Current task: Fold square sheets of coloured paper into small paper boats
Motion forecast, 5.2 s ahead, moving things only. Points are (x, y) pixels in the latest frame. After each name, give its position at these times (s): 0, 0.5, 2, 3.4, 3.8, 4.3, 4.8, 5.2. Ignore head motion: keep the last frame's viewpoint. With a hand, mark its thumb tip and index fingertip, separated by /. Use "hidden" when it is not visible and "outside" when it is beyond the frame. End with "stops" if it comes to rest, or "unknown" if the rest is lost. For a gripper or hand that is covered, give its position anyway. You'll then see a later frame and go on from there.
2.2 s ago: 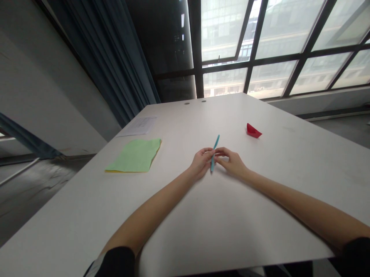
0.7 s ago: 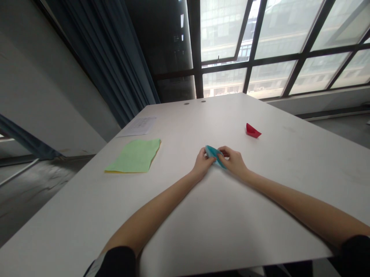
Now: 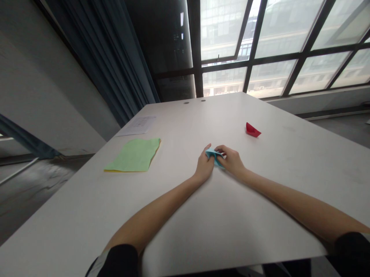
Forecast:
left hand: (213, 155)/(212, 145) (210, 156)/(212, 145) (204, 145)/(209, 147) (215, 160)/(214, 154) (214, 154)/(211, 146) (214, 153)/(213, 153) (218, 157)/(216, 153) (215, 154)/(209, 147)
right hand: (219, 157)/(215, 152) (220, 155)/(215, 150) (221, 147)/(216, 149) (223, 145)/(222, 142) (221, 150)/(224, 142) (219, 151)/(218, 151) (220, 148)/(219, 149) (218, 151)/(218, 144)

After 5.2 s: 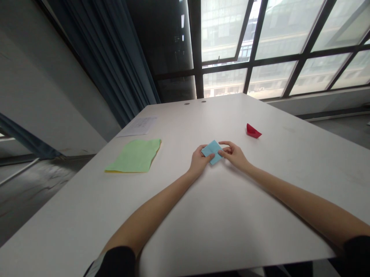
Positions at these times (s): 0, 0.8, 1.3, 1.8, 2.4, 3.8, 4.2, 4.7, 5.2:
light blue folded paper: (213, 152) (215, 158) (215, 160) (215, 161) (216, 162) (217, 163) (217, 163) (215, 161) (214, 160)
left hand: (216, 155)/(210, 148) (207, 158)/(209, 152) (210, 160)/(214, 159) (214, 169)/(214, 157) (212, 161)/(213, 162) (211, 168)/(214, 165) (212, 168)/(212, 168) (212, 169)/(214, 160) (214, 163)/(213, 158)
right hand: (219, 152)/(218, 145) (220, 158)/(220, 154) (221, 160)/(217, 160) (222, 165)/(218, 159) (221, 161)/(219, 160) (225, 160)/(221, 156) (226, 160)/(220, 158) (223, 163)/(218, 160) (223, 160)/(217, 159)

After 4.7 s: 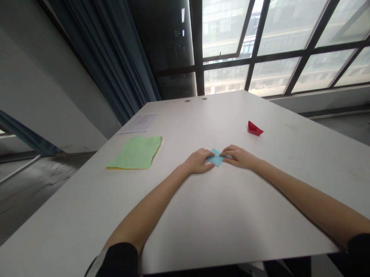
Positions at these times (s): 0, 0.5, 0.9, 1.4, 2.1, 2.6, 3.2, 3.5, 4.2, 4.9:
light blue folded paper: (217, 158) (216, 156) (216, 157) (215, 155) (219, 148) (217, 157) stops
left hand: (214, 166)/(216, 157) (216, 160)/(214, 155) (213, 155)/(213, 152) (209, 154)/(208, 148) (213, 147)/(212, 150) (211, 158)/(213, 157) (212, 158)/(215, 157) (214, 160)/(216, 158) (217, 163)/(218, 161) (220, 165)/(218, 164)
right hand: (225, 160)/(220, 157) (225, 157)/(219, 156) (225, 158)/(219, 156) (227, 158)/(219, 152) (224, 150)/(222, 148) (222, 158)/(221, 155) (224, 158)/(221, 156) (225, 163)/(221, 156) (223, 162)/(221, 160) (222, 157)/(221, 157)

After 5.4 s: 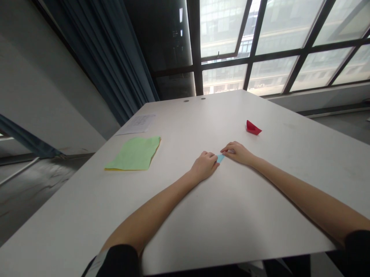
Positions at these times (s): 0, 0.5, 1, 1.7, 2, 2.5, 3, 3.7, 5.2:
light blue folded paper: (220, 158) (218, 158) (212, 148) (212, 150) (214, 150) stops
left hand: (219, 164)/(217, 164) (218, 164)/(215, 159) (214, 150)/(211, 151) (215, 152)/(210, 153) (215, 152)/(210, 153) (216, 153)/(210, 154) (216, 154)/(211, 155) (214, 154)/(213, 148) (209, 152)/(214, 148)
right hand: (224, 153)/(221, 153) (221, 154)/(222, 154) (218, 155)/(222, 154) (217, 158)/(217, 153) (217, 159)/(216, 152) (216, 157)/(216, 150) (217, 157)/(215, 150) (219, 153)/(217, 148) (219, 152)/(216, 148)

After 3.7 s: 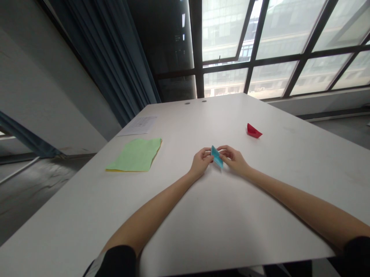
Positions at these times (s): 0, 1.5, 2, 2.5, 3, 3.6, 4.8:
left hand: (215, 157)/(214, 151) (210, 155)/(215, 151) (216, 158)/(213, 148) (217, 160)/(213, 155) (218, 159)/(216, 159) (214, 154)/(213, 155) (214, 156)/(214, 156)
right hand: (220, 156)/(218, 151) (220, 156)/(217, 151) (220, 155)/(218, 151) (220, 152)/(218, 148) (223, 149)/(223, 152) (218, 156)/(216, 155) (221, 157)/(217, 156)

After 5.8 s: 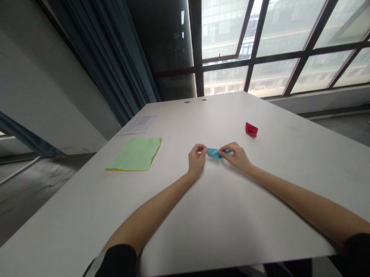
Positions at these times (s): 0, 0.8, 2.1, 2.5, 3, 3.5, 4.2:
left hand: (206, 149)/(206, 149) (218, 155)/(213, 147) (216, 154)/(213, 151) (219, 157)/(214, 147) (221, 157)/(218, 157) (222, 159)/(220, 158) (214, 152)/(210, 151)
right hand: (219, 152)/(219, 153) (221, 149)/(221, 149) (220, 151)/(220, 154) (220, 151)/(220, 149) (219, 152)/(220, 152) (223, 148)/(222, 149) (225, 144)/(221, 145)

